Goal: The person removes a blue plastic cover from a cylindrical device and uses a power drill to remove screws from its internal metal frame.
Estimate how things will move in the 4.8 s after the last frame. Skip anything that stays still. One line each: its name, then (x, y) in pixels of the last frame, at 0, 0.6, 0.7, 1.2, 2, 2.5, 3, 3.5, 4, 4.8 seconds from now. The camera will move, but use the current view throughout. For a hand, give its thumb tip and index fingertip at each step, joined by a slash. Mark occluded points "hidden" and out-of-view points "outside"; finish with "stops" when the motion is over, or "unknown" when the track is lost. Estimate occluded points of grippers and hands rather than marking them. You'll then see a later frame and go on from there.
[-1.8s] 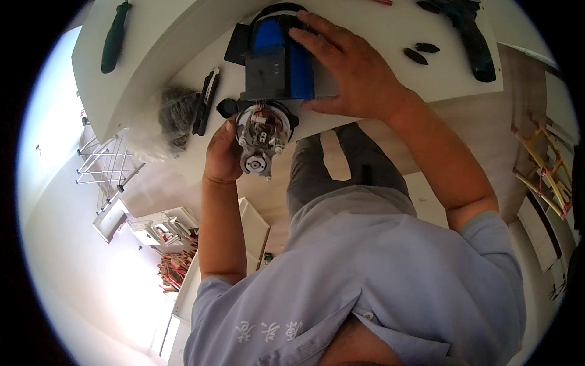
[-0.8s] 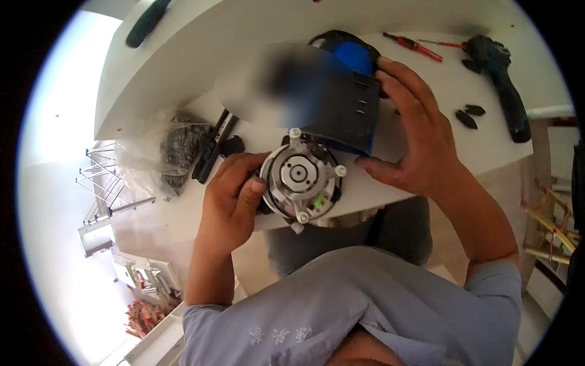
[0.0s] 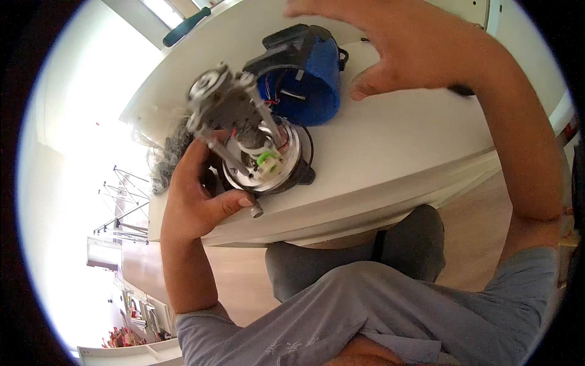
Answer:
metal frame mechanism on round base: (253, 137) (242, 138) (241, 138) (236, 128) (246, 133) (258, 126) (254, 125) (254, 127) (261, 125) (267, 120)
blue and black plastic cover: (297, 78) (324, 73) (327, 74) (330, 79) (368, 102) (362, 103) (361, 100) (363, 101) (364, 105) (369, 105)
left hand: (251, 199)/(223, 142) (238, 180)/(220, 139) (237, 180)/(218, 140) (232, 168)/(218, 132) (233, 178)/(218, 126) (169, 130)/(214, 37) (254, 125)/(241, 49) (257, 119)/(239, 45) (245, 129)/(241, 41) (240, 124)/(243, 40)
right hand: (366, 87)/(304, 12) (391, 99)/(309, 20) (388, 88)/(311, 22) (384, 96)/(339, 47) (392, 103)/(361, 65) (370, 79)/(343, 60) (368, 88)/(333, 50) (361, 90)/(328, 49) (372, 89)/(336, 59) (388, 34)/(338, 6)

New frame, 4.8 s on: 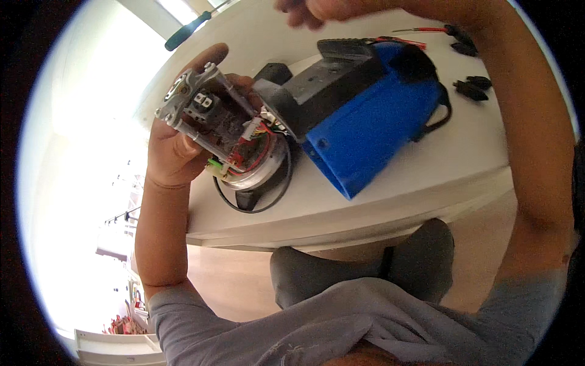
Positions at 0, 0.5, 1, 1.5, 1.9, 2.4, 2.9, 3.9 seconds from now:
metal frame mechanism on round base: (230, 135) (227, 141) (214, 150) (228, 171) (228, 171) (228, 171) (228, 171) (207, 158)
teal power drill with red shaft: (462, 38) (462, 38) (493, 38) hidden hidden hidden (542, 240) (418, 229)
thin metal screwdriver bit: (403, 30) (403, 30) (405, 38) outside (474, 6) (452, 43) (433, 72) hidden
left hand: (195, 142)/(221, 52) (205, 171)/(229, 65) (187, 166)/(231, 61) (110, 151)/(105, 95) (469, 12)/outside (407, 63)/(398, 46) unknown
right hand: (320, 22)/(302, 7) (491, 48)/(493, 28) (500, 70)/(505, 58) unknown

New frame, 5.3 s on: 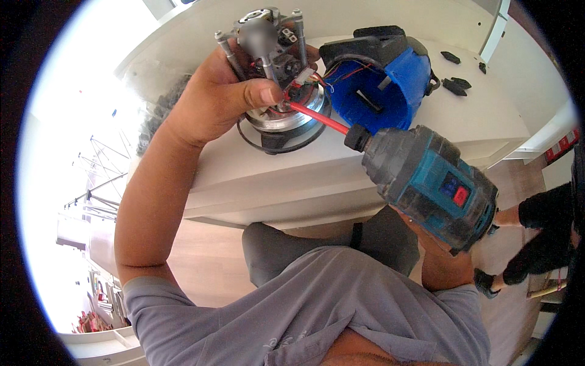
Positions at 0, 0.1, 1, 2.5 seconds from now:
right hand: (399, 214)/(417, 163) (399, 218)/(414, 165) (396, 211)/(417, 160) (411, 199)/(433, 151)

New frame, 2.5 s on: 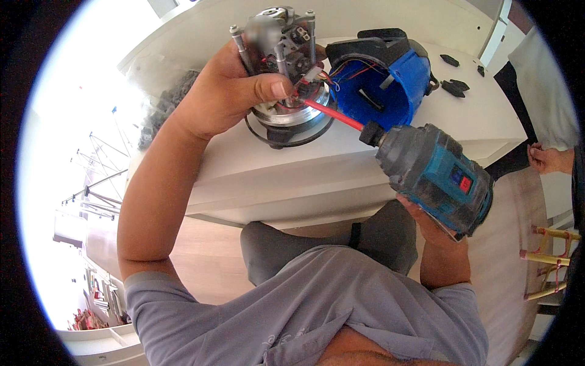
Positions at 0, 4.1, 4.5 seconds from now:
right hand: (410, 197)/(431, 150) (384, 281)/(385, 277) (354, 256)/(354, 254)

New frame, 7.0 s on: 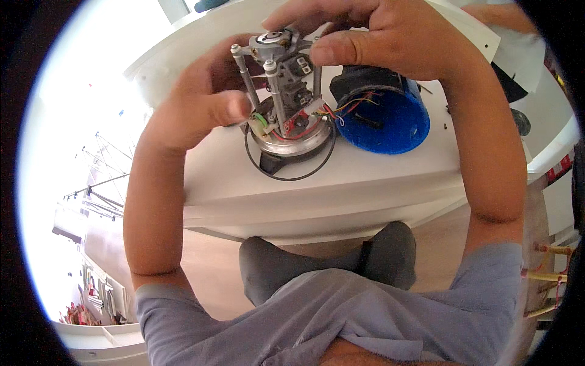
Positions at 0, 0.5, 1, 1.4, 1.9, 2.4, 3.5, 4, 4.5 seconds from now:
metal frame mechanism on round base: (285, 102) (288, 102) (287, 99) (284, 103) (281, 100) (284, 104) (284, 105) (284, 104) (288, 115)
left hand: (255, 105)/(265, 47) (264, 110)/(253, 101) (269, 104)/(250, 105) (268, 106)/(245, 112) (259, 98)/(245, 103) (269, 116)/(241, 117) (261, 111)/(248, 107) (260, 107)/(248, 109) (259, 102)/(246, 102)
right hand: (312, 63)/(282, 33) (320, 62)/(297, 36) (312, 54)/(295, 32) (312, 65)/(295, 42) (310, 59)/(296, 39) (314, 77)/(295, 50) (308, 82)/(290, 50) (309, 76)/(293, 48) (302, 72)/(292, 41)

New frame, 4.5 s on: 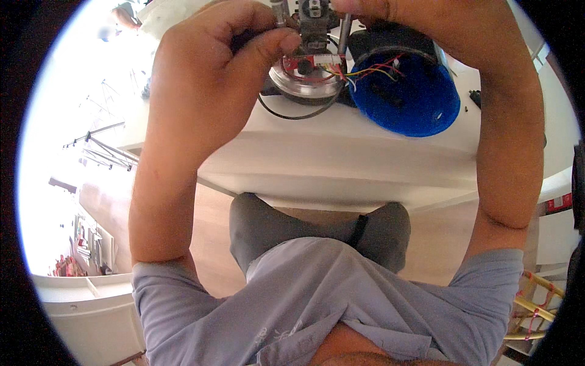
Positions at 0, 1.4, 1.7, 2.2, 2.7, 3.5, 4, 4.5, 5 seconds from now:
metal frame mechanism on round base: (311, 53) (308, 44) (307, 47) (311, 47) (312, 46) (311, 45) (312, 38) stops
left hand: (280, 37)/(266, 36) (299, 105)/(271, 16) (313, 103)/(290, 12) (311, 102)/(288, 20) (312, 105)/(282, 22) (312, 101)/(286, 18) (294, 46)/(285, 23) (293, 28)/(287, 25) (287, 34)/(278, 31)
right hand: (338, 6)/outside outside (333, 30)/outside outside outside outside outside stops

